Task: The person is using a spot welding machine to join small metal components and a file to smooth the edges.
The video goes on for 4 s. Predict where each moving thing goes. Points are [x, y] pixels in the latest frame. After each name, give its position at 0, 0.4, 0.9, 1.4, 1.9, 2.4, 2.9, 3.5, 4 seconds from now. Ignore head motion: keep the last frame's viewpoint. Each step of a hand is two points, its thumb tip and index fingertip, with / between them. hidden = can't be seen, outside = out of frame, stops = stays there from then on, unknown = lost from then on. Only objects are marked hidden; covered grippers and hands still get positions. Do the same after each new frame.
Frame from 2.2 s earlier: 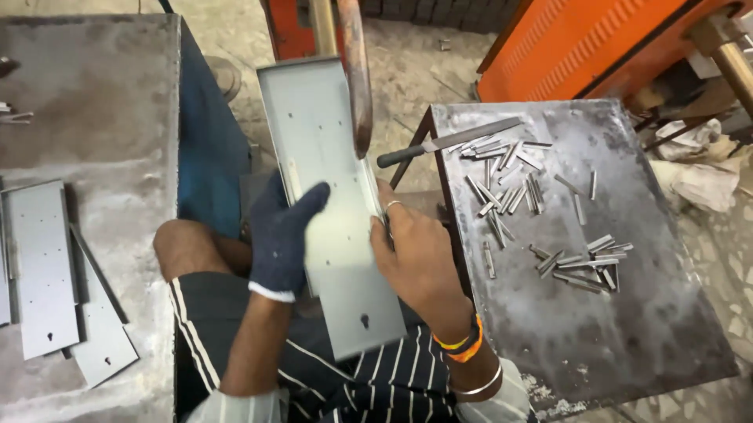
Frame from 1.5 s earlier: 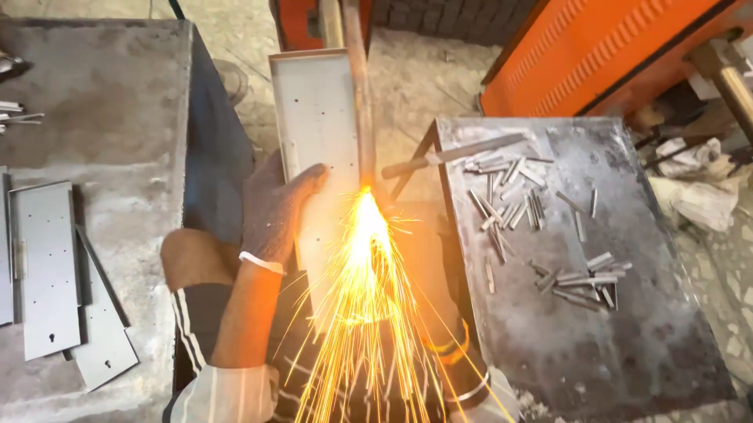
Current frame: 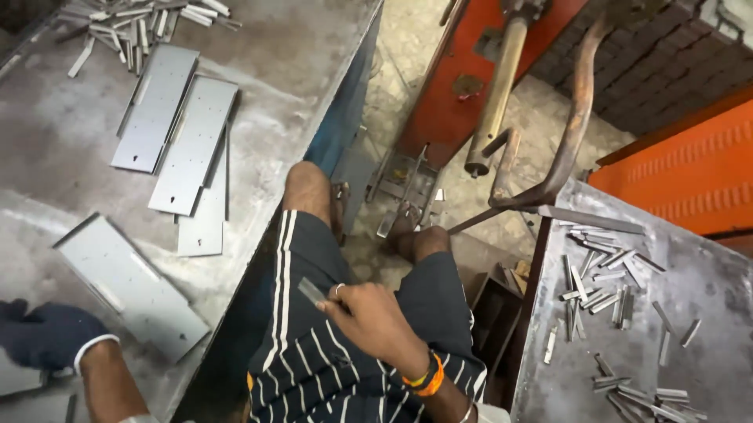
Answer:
grey sheet-metal plate with keyhole: [194, 146] [194, 146] [241, 168] [260, 169] [314, 196] [436, 269] [439, 272] [453, 261] [436, 262]
flat metal spacer strip: [313, 293] [328, 288] [345, 280] [350, 278] [424, 242] [556, 312] [523, 298] [470, 275] [458, 262]
left hand: [46, 308]/[26, 305] [219, 186]/[198, 164] [256, 208]/[251, 206] [275, 204]/[222, 161] [295, 193]/[299, 178] [421, 242]/[427, 237] [418, 243]/[421, 240] [439, 259]/[436, 249] [431, 265]/[428, 254]
right hand: [319, 305]/[338, 311] [335, 301]/[351, 307] [352, 292]/[365, 299] [356, 287]/[368, 298] [428, 258]/[422, 261] [557, 297]/[559, 300] [579, 282]/[585, 282] [463, 271]/[474, 272] [462, 264]/[465, 263]

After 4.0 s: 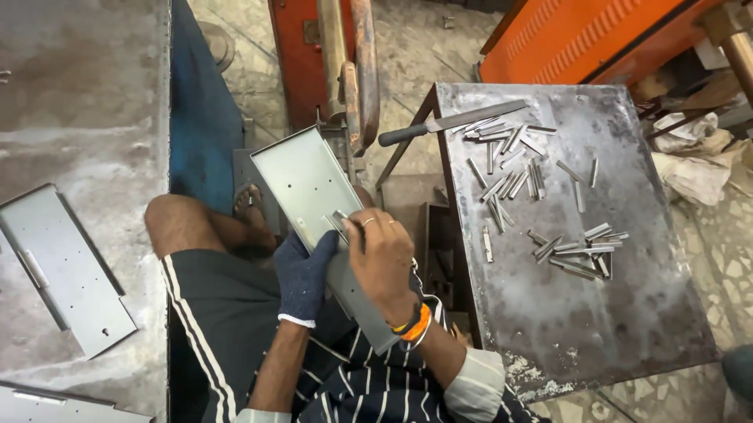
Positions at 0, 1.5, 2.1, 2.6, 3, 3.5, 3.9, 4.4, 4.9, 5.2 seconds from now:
grey sheet-metal plate with keyhole: [324, 233] [358, 210] [361, 210] [328, 154] [327, 152] [301, 202] [166, 297] outside outside outside
grey sheet-metal plate with keyhole: [64, 270] [64, 270] [64, 270] [64, 270] [64, 270] [64, 270] [64, 270] [64, 270] [61, 255] [83, 258]
flat metal spacer strip: [344, 223] [389, 183] [393, 197] [374, 172] [367, 196] [359, 226] [279, 278] [184, 342] [211, 298] [221, 286]
small metal channel piece: [334, 227] [379, 173] [383, 176] [365, 151] [356, 163] [345, 179] [172, 294] [10, 401] hidden hidden
left hand: [332, 236]/[327, 226] [338, 198]/[338, 182] [342, 192]/[337, 169] [316, 136]/[312, 120] [317, 135]/[312, 117] [293, 190]/[290, 168] [177, 285]/[161, 277] outside [133, 269]/[37, 281] [150, 278]/[46, 288]
right hand: [347, 224]/[351, 221] [378, 183]/[389, 179] [385, 194]/[405, 206] [373, 182]/[378, 160] [368, 178]/[375, 158] [342, 215]/[361, 215] [233, 298]/[255, 294] [191, 348]/[215, 343] [225, 299]/[228, 304] [231, 287]/[235, 294]

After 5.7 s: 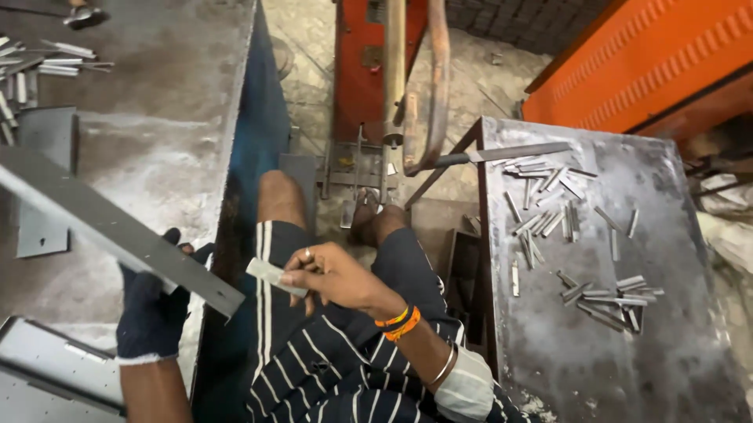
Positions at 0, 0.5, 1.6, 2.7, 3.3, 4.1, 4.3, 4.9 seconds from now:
grey sheet-metal plate with keyhole: [118, 229] [226, 237] [389, 242] [407, 247] [387, 242] [392, 238] [387, 238] [390, 227]
flat metal spacer strip: [274, 276] [390, 232] hidden [455, 232] [415, 243] [436, 242] [427, 230] [437, 218]
small metal channel piece: hidden hidden [525, 238] [437, 218] [431, 219] [423, 220] [417, 214] [426, 193]
left hand: [163, 262]/[145, 234] [214, 242]/[211, 224] [373, 229]/[373, 218] [395, 239]/[395, 232] [382, 242]/[385, 239] [381, 239]/[384, 234] [375, 239]/[379, 232] [394, 233]/[384, 208]
right hand: [286, 278]/[285, 286] [403, 242]/[394, 242] [526, 244]/[535, 244] [443, 230]/[453, 228] [405, 244]/[416, 236] [428, 235]/[442, 219] [423, 232]/[431, 212] [428, 212]/[438, 190]

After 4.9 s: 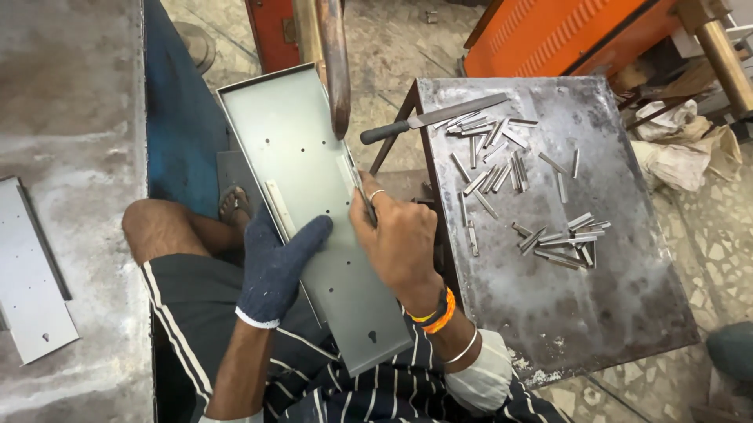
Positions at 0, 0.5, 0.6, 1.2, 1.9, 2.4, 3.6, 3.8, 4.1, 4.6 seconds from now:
grey sheet-metal plate with keyhole: [315, 219] [322, 213] [320, 209] [315, 192] [298, 152] [308, 184] outside outside stops
grey sheet-metal plate with keyhole: [31, 270] [31, 270] [31, 270] [31, 270] [31, 270] [31, 270] [31, 270] [31, 270] [31, 270] outside
flat metal spacer strip: [365, 200] [362, 184] [362, 183] [362, 188] hidden hidden [184, 332] [189, 331] [198, 327] [204, 314]
small metal channel piece: [348, 176] [349, 167] [349, 165] [350, 153] [346, 156] [343, 159] outside outside outside outside
left hand: [322, 224]/[310, 199] [315, 202]/[310, 183] [313, 203]/[309, 185] [311, 181]/[306, 163] [297, 135]/[293, 115] [305, 171]/[300, 151] outside outside [49, 254]/outside [114, 234]/[30, 241]
right hand: [354, 196]/[361, 171] [351, 179]/[367, 192] [351, 179]/[370, 198] [353, 187]/[365, 174] [348, 183]/[356, 166] [355, 211]/[364, 195] [197, 334]/[207, 334] [202, 332]/[210, 332] [208, 327]/[217, 328] [215, 316]/[222, 317]

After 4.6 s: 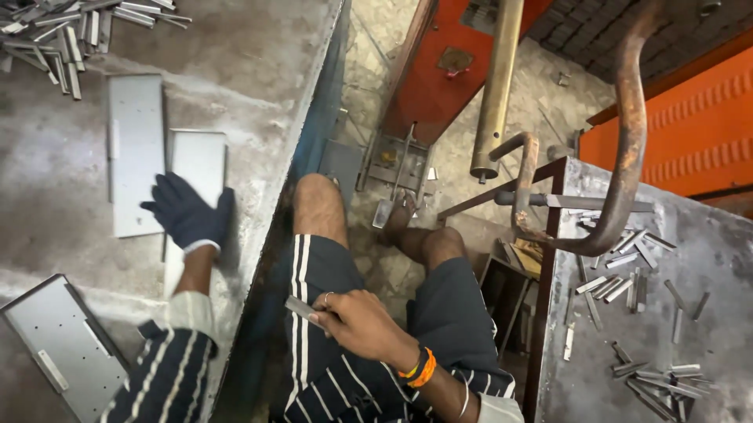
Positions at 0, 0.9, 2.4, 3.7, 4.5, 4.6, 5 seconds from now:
grey sheet-metal plate with keyhole: [196, 200] [253, 203] [462, 294] [441, 288] [427, 281] [426, 286] [443, 292]
grey sheet-metal plate with keyhole: [136, 155] [191, 190] stops
flat metal spacer strip: [302, 309] [338, 264] [553, 284] [463, 270] [448, 278] [468, 287] [484, 274]
small metal channel piece: hidden hidden hidden [421, 270] [415, 250] [435, 243] [450, 235]
left hand: [229, 189]/[163, 171] [257, 171]/[209, 150] [430, 258]/[429, 250] [428, 274]/[422, 255] [423, 273]/[418, 262] [422, 276]/[418, 264] [429, 278]/[427, 261]
right hand: [313, 316]/[315, 317] [349, 276]/[346, 274] [545, 280]/[557, 281] [466, 279]/[464, 261] [443, 287]/[453, 267] [463, 278]/[476, 260] [475, 281]/[489, 258]

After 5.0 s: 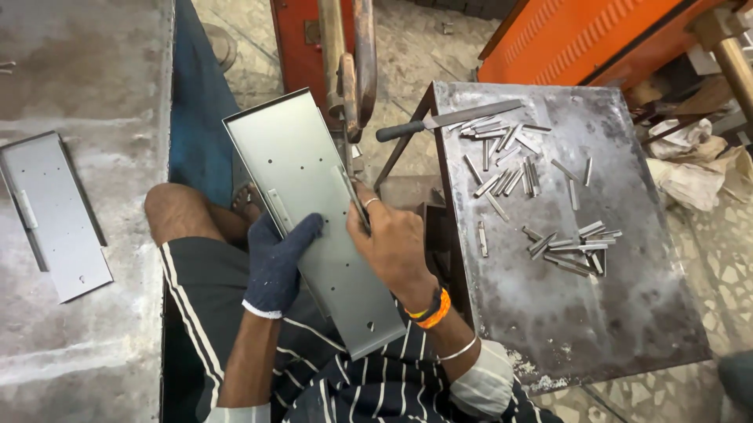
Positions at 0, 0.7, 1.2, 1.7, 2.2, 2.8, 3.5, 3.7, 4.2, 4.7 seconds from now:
grey sheet-metal plate with keyhole: [315, 223] [339, 194] [341, 188] [320, 140] [318, 141] [294, 181] [27, 401] outside stops
grey sheet-metal plate with keyhole: [55, 217] [55, 217] [55, 217] [55, 217] [55, 217] [55, 217] [55, 217] [55, 217] [15, 194] [87, 216]
grey sheet-metal plate with keyhole: hidden hidden hidden outside outside outside outside outside [8, 230] [79, 242]
flat metal spacer strip: [356, 200] [378, 173] [382, 176] [367, 153] [364, 174] [359, 199] [206, 295] [212, 300] [237, 268] [238, 271]
small metal channel piece: [342, 186] [368, 158] [371, 150] [360, 126] [353, 106] [335, 150] [51, 365] outside stops
left hand: [314, 221]/[313, 209] [330, 199]/[327, 182] [334, 192]/[327, 171] [313, 135]/[307, 115] [321, 137]/[313, 118] [296, 189]/[292, 163] [56, 421]/outside outside [127, 206]/[32, 208] [178, 242]/[124, 236]
right hand: [350, 208]/[357, 183] [367, 175]/[375, 151] [373, 169]/[379, 151] [366, 165]/[371, 131] [368, 172]/[379, 178] [335, 188]/[361, 191] [220, 298]/[231, 301] [221, 304]/[232, 306] [247, 273]/[262, 279] [246, 274]/[258, 280]

